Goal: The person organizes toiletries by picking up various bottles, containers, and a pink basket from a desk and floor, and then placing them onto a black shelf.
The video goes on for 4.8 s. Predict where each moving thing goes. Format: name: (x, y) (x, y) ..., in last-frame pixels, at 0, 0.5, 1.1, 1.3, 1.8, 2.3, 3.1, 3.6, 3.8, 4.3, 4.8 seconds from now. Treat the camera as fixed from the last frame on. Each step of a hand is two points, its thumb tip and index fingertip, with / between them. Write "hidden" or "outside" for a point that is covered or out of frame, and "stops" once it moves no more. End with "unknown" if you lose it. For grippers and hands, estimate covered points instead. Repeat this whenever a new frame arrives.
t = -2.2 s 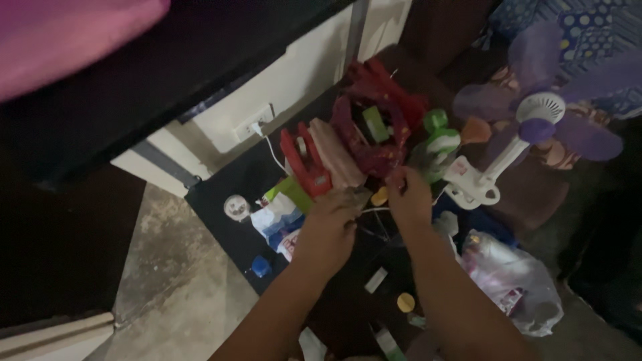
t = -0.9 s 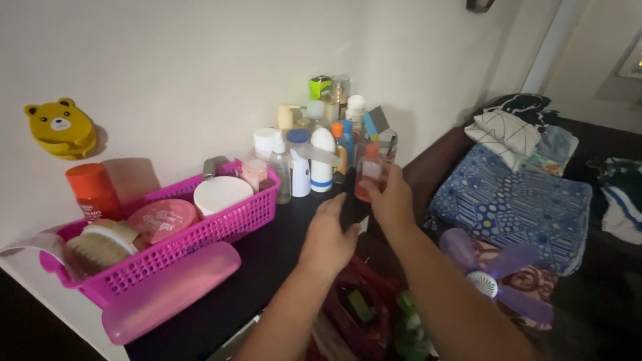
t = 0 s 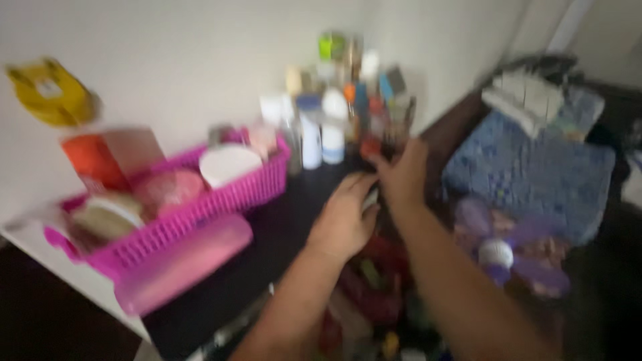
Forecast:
small yellow bottle with orange cap: (389, 346) (389, 346) (404, 321) (412, 308) (397, 188) (353, 136) (355, 125) stops
green-labelled jar holding makeup brushes: (422, 292) (422, 292) (422, 292) (422, 292) (422, 292) (422, 292) (422, 292) (422, 292) (422, 292) (440, 288) (454, 297)
left hand: (375, 205)/(377, 171) (382, 337)/(383, 318) (390, 354)/(389, 327) (395, 328)/(392, 295) (375, 227)/(364, 182) (351, 189)/(346, 154) (360, 189)/(350, 164) (403, 294)/(409, 268) (402, 340)/(401, 310) (404, 348)/(403, 318) (416, 325)/(407, 285)
right hand: (369, 154)/(400, 139) (398, 306)/(402, 290) (398, 322)/(399, 305) (397, 298)/(401, 280) (388, 173)/(406, 148) (348, 151)/(362, 133) (349, 137)/(366, 131) (437, 269)/(447, 255) (444, 307)/(448, 286) (425, 301)/(431, 290) (434, 298)/(440, 289)

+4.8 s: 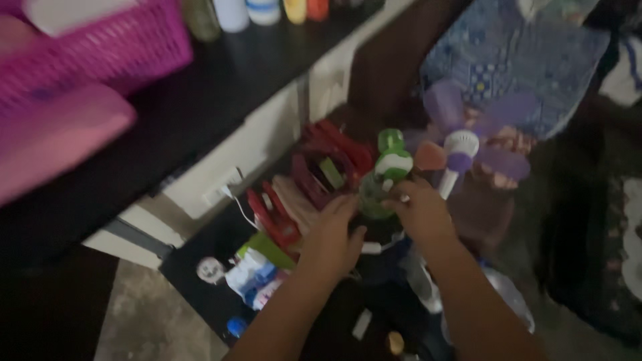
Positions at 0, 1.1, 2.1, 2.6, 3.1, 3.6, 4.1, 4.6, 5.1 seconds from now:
green-labelled jar holding makeup brushes: (381, 193) (208, 49) (155, 41) (140, 64) stops
small clear jar with pale pink lid: (211, 270) (211, 270) (211, 270) (211, 270) (211, 270) (211, 270) (209, 279) (121, 235) outside
blue spray bottle: (237, 327) (237, 327) (237, 327) (237, 327) (237, 327) (238, 337) (232, 318) (78, 315) outside
left hand: (362, 230)/(356, 192) (213, 118)/(161, 54) (191, 141)/(105, 70) (206, 206)/(135, 140) (223, 348)/(200, 318) outside/(206, 319) (225, 334)/(206, 310) outside outside
right hand: (387, 205)/(394, 196) (206, 35)/(214, 15) (175, 87)/(191, 20) (222, 124)/(254, 59) (274, 309)/(277, 284) (224, 292)/(205, 272) (201, 296)/(190, 261) (73, 280)/(58, 217) outside

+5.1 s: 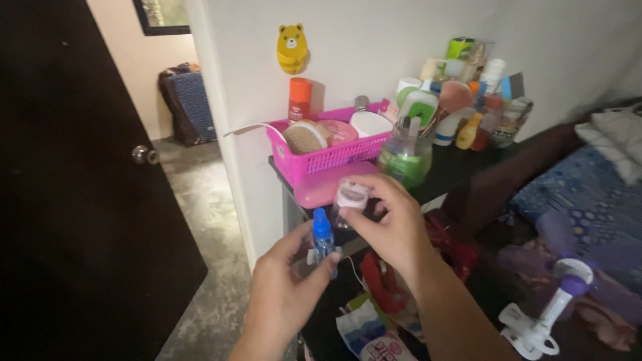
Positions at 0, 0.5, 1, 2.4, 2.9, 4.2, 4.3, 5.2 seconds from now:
blue spray bottle: (323, 242) (362, 213) (478, 160) hidden hidden (490, 113) stops
metal nail clipper and tweezers: (460, 356) (460, 356) (460, 356) (460, 356) (460, 356) (438, 216) (415, 203) (386, 192)
left hand: (336, 258)/(319, 223) (369, 236)/(366, 199) (481, 212)/(462, 161) (428, 300)/(420, 270) outside/(437, 354) (459, 281)/(455, 245) (441, 271)/(436, 232) (435, 321)/(435, 289)
right hand: (346, 213)/(352, 184) (366, 259)/(380, 216) (466, 184)/(480, 157) (467, 255)/(478, 245) outside/(460, 352) (457, 237)/(454, 227) (436, 218)/(430, 209) (473, 241)/(479, 219)

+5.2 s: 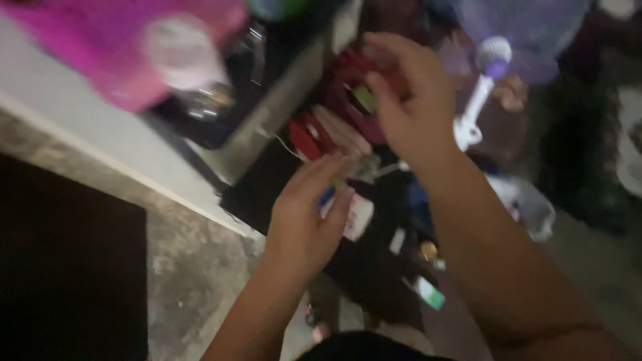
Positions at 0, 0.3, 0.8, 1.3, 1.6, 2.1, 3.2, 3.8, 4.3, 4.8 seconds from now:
small jar with gold lid: (428, 251) (428, 251) (428, 251) (423, 244) (424, 250) (470, 201) outside outside stops
left hand: (347, 194)/(341, 159) (415, 233)/(415, 211) (419, 255)/(418, 244) (414, 252)/(411, 243) (419, 251)/(416, 242) (468, 208)/(465, 187) (373, 6)/outside (417, 75)/(401, 19) (444, 278)/(443, 257) (429, 284)/(427, 268)
right hand: (375, 82)/(375, 48) (445, 198)/(446, 185) (441, 261)/(442, 251) (420, 258)/(425, 242) (420, 258)/(426, 249) (455, 210)/(473, 194) outside outside (459, 257)/(464, 247) (416, 307)/(425, 293)

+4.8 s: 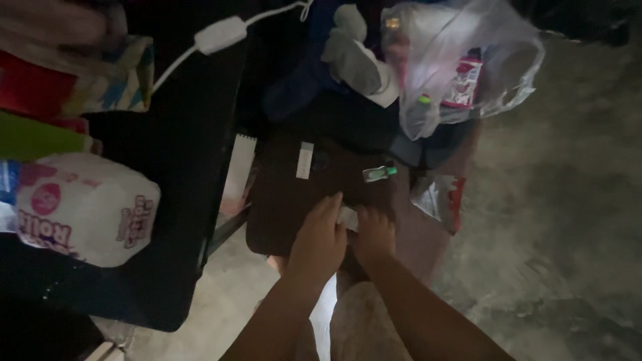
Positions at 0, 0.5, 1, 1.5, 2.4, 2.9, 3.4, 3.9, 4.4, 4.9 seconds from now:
small green and white box: (350, 219) (357, 201) hidden hidden hidden hidden hidden hidden hidden hidden
round black compact: (320, 161) (320, 161) (320, 161) (320, 161) (320, 161) (320, 161) (320, 161) (320, 161) (334, 171) (349, 181)
left hand: (341, 223)/(337, 194) (347, 241)/(340, 202) unknown

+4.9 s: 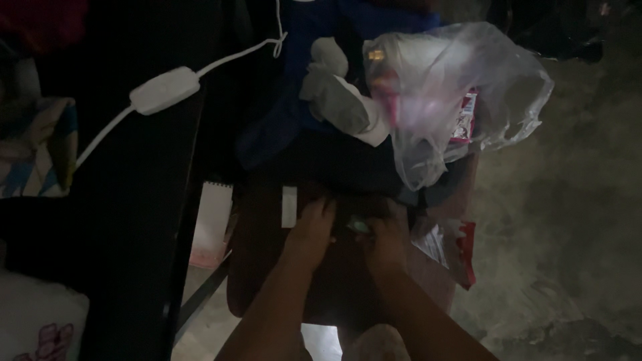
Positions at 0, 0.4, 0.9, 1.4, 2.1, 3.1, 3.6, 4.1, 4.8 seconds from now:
small clear bottle with green cap: (360, 227) (361, 246) (259, 246) hidden hidden hidden hidden hidden hidden
round black compact: (323, 229) (337, 244) hidden hidden hidden hidden hidden hidden hidden
left hand: (325, 234)/(327, 206) (329, 256)/(330, 222) unknown

